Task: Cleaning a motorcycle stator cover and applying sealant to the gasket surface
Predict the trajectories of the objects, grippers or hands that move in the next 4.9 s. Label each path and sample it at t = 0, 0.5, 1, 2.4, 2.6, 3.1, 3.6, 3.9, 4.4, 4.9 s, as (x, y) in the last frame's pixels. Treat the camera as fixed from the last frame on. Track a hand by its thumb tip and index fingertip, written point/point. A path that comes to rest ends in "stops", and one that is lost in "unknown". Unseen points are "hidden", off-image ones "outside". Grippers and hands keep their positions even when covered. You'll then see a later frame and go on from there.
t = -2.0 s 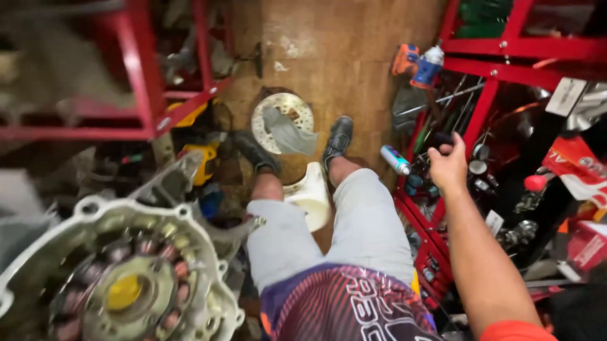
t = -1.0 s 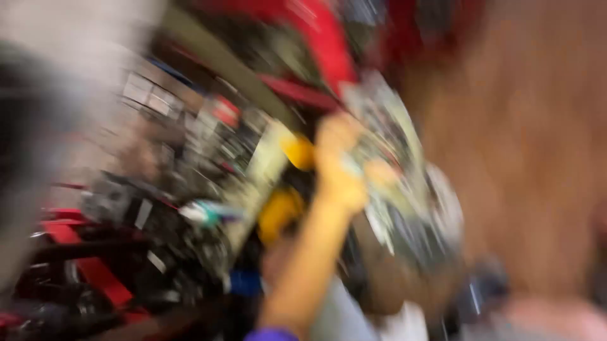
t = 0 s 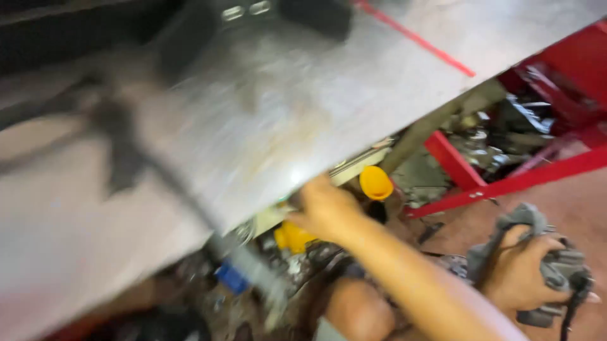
motorcycle stator cover with grey rag: (536, 265) (549, 268) (547, 293) (595, 309) (588, 307) (589, 305) (588, 293) (588, 293) (595, 300) (592, 296)
teal and purple spray can with red straw: (294, 201) (339, 185) outside outside outside outside outside outside outside outside
left hand: (562, 290)/(558, 244) (548, 281)/(541, 241) (550, 298)/(540, 248) (588, 312)/(580, 258) (585, 313)/(570, 257) (588, 310)/(582, 258) (584, 310)/(579, 254) (583, 307)/(581, 251) (587, 312)/(589, 257) (585, 308)/(580, 251)
right hand: (289, 221)/(295, 186) (326, 219)/(328, 176) outside outside outside outside outside outside outside outside

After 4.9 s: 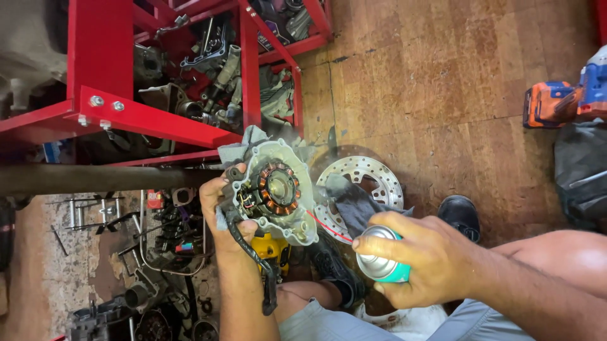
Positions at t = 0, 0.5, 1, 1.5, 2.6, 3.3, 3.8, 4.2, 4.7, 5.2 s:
motorcycle stator cover with grey rag: (275, 190) (278, 191) (281, 190) (298, 192) (288, 193) (279, 193) (267, 188) stops
teal and purple spray can with red straw: (382, 255) (378, 248) (381, 246) (369, 248) (370, 225) (373, 226) (382, 252) (383, 248) (376, 252) (375, 263)
left hand: (252, 226)/(227, 183) (260, 222)/(230, 182) (261, 222)/(233, 182) (275, 225)/(250, 182) (277, 232)/(243, 189) (264, 227)/(230, 188) (256, 221)/(216, 186) (257, 219)/(215, 188) (253, 223)/(216, 188) (251, 225)/(214, 188)
right hand: (381, 279)/(360, 241) (378, 269)/(355, 237) (373, 270)/(361, 233) (363, 272)/(348, 236) (362, 250)/(349, 210) (372, 257)/(350, 215) (384, 281)/(354, 238) (384, 277)/(356, 236) (376, 284)/(350, 245) (371, 296)/(350, 256)

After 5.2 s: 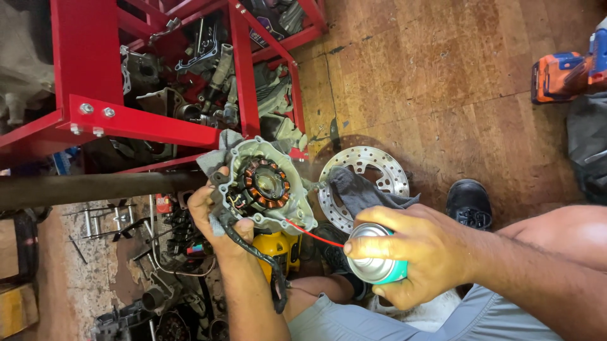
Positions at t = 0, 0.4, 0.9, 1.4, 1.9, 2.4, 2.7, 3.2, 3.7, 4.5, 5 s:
motorcycle stator cover with grey rag: (265, 185) (277, 187) (287, 190) (282, 190) (266, 188) (265, 186) (259, 184) (268, 186) (273, 190) (277, 188) (264, 186)
teal and purple spray can with red straw: (377, 254) (375, 250) (364, 236) (363, 217) (380, 220) (383, 236) (390, 238) (376, 230) (369, 251) (371, 248) (372, 224)
left hand: (250, 223)/(212, 189) (262, 227)/(227, 188) (270, 227)/(237, 187) (270, 228)/(235, 188) (253, 226)/(214, 191) (255, 223)/(215, 189) (249, 218)/(207, 191) (259, 224)/(218, 191) (248, 232)/(217, 191) (261, 223)/(221, 186) (258, 223)/(215, 190)
right hand: (375, 288)/(350, 248) (370, 286)/(350, 242) (360, 262)/(342, 221) (358, 241)/(343, 204) (381, 250)/(355, 207) (390, 267)/(356, 226) (396, 266)/(361, 230) (373, 262)/(352, 217) (368, 286)/(345, 238) (375, 282)/(345, 237) (373, 250)/(346, 211)

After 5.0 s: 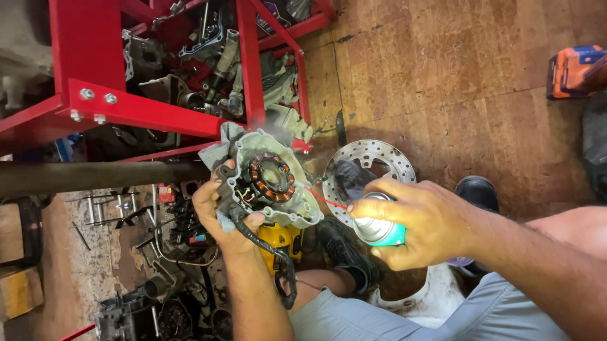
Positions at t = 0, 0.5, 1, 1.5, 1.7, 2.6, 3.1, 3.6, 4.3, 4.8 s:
motorcycle stator cover with grey rag: (269, 180) (278, 182) (255, 183) (257, 183) (254, 182) (260, 186) (240, 195) (204, 178) outside hidden
teal and purple spray can with red straw: (379, 222) (371, 198) (392, 233) (389, 234) (391, 231) (378, 232) (372, 119) (325, 112) (319, 117) (319, 117)
left hand: (262, 218)/(218, 183) (262, 217)/(224, 182) (243, 220)/(202, 187) (247, 214)/(203, 187) (244, 215)/(201, 188) (252, 218)/(208, 189) (245, 214)/(196, 201) (208, 211)/(163, 207) outside unknown
right hand: (379, 248)/(353, 207) (371, 227)/(348, 187) (397, 261)/(361, 219) (394, 263)/(359, 220) (395, 260)/(362, 216) (376, 264)/(353, 218) (362, 139)/(383, 80) (326, 128)/(318, 86) outside outside

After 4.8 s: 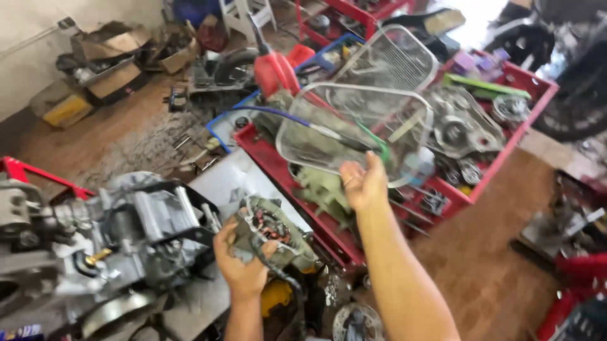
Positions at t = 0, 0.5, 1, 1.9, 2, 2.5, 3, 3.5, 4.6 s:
motorcycle stator cover with grey rag: (270, 232) (243, 156) (223, 129) (232, 100) (234, 101) (230, 98) (233, 94) (239, 93) (232, 92)
green-trigger air blow gun with blue hose: (365, 144) (371, 127) (357, 123) (321, 112) (321, 103) (320, 110) (298, 92) (292, 75) (324, 102)
left hand: (275, 241)/(239, 223) (246, 165)/(210, 149) (229, 118)/(191, 106) (238, 86)/(204, 72) (239, 85)/(205, 72) (236, 84)/(202, 71) (229, 85)/(197, 70) (234, 88)/(202, 71) (224, 85)/(191, 68)
right hand: (371, 153)/(365, 157) (373, 120)/(376, 129) unknown

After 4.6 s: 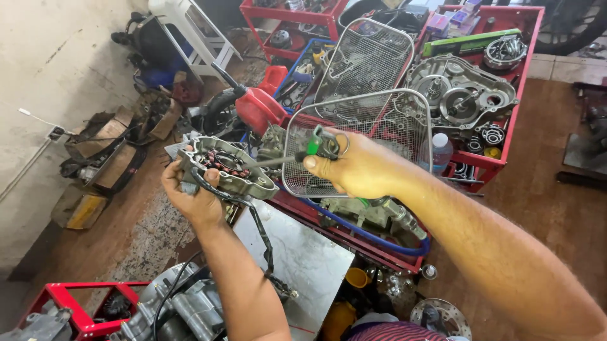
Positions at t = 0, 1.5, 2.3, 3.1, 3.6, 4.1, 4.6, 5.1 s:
motorcycle stator cover with grey rag: (228, 169) (244, 171) (243, 172) (248, 172) (245, 169) (236, 167) (236, 165) (242, 166)
green-trigger air blow gun with blue hose: (323, 152) (315, 155) (308, 148) (314, 151) (326, 167) (331, 169) (338, 175) (332, 170)
left hand: (218, 166)/(181, 164) (232, 175)/(196, 164) (242, 177)/(200, 165) (239, 179)/(200, 167) (232, 178)/(195, 167) (233, 176)/(190, 164) (226, 173)/(186, 164) (242, 173)/(199, 160)
right hand: (313, 159)/(316, 158) (295, 160)/(307, 168) (294, 150)/(304, 156) (302, 154)/(306, 159) (310, 168)/(315, 174) (318, 172)/(327, 182) (322, 179)/(334, 188) (322, 172)/(332, 177)

